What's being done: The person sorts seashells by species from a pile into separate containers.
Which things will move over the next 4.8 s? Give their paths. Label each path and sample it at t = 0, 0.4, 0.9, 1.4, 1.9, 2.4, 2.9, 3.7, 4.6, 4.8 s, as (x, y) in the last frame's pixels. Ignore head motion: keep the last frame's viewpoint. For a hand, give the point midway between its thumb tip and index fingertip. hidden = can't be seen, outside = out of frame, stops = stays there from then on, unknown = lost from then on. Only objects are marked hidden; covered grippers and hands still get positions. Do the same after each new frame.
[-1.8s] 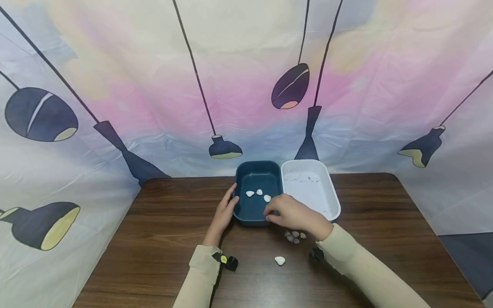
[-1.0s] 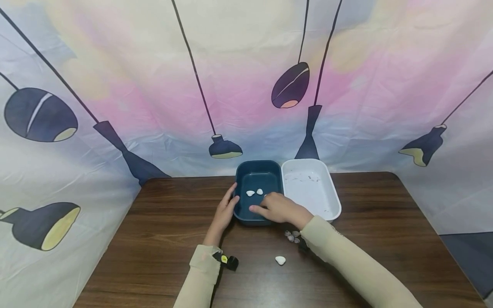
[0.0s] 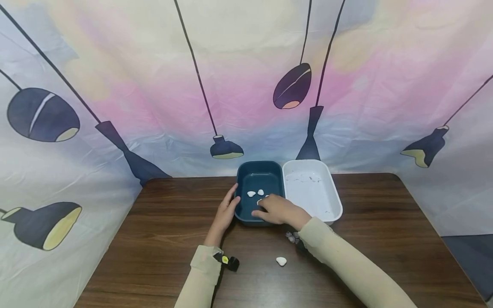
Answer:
right hand: (248, 213) (252, 211) (256, 220) (259, 241) (271, 263) (273, 266) (267, 265) (267, 263) (255, 240) (252, 234)

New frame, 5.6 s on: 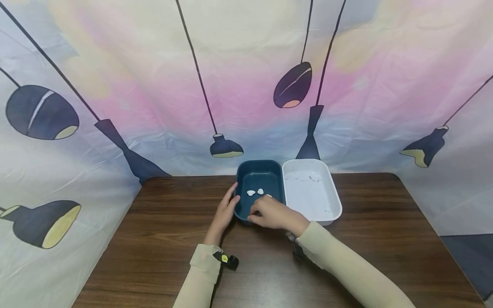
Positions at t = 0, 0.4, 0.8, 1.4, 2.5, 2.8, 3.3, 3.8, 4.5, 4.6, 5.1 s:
right hand: (243, 220) (238, 219) (235, 215) (254, 211) (284, 243) (286, 244) (285, 243) (283, 245) (281, 246) (282, 243) (287, 231)

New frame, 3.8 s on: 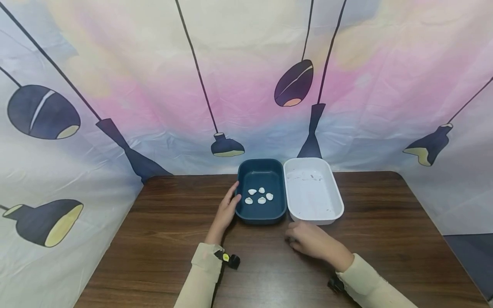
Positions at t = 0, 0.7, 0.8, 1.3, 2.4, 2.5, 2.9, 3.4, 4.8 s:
right hand: (285, 244) (282, 245) (283, 242) (288, 230) (296, 203) (296, 202) (294, 201) (289, 193) (290, 194)

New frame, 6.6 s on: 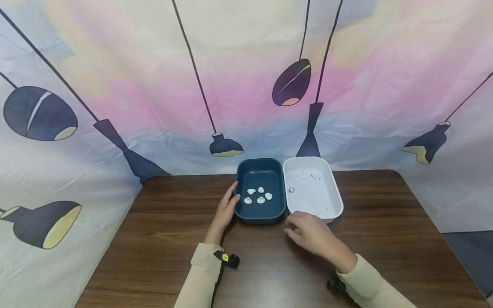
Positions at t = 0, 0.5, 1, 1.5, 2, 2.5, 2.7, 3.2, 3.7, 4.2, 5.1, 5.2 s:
right hand: (280, 232) (278, 238) (276, 237) (274, 240) (277, 246) (287, 231) (289, 219) (294, 196) (294, 194) (294, 192) (294, 192) (292, 198)

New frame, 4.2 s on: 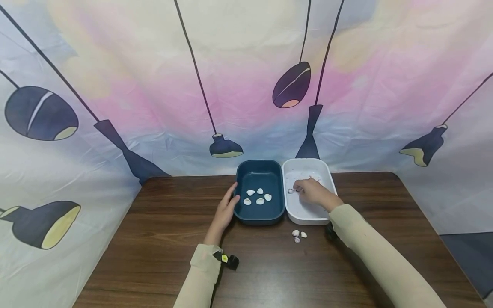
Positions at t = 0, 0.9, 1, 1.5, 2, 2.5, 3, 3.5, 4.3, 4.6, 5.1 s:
right hand: (293, 193) (293, 193) (292, 199) (286, 223) (290, 239) (290, 243) (288, 246) (285, 247) (279, 245) (278, 234) (283, 211)

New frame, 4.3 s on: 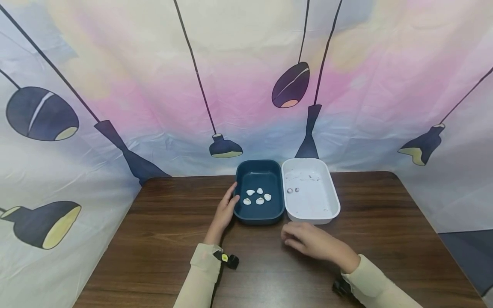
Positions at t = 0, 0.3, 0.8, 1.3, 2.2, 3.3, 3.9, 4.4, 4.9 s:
right hand: (278, 244) (278, 234) (283, 210) (288, 200) (297, 197) (295, 190) (297, 191) (300, 188) (303, 203)

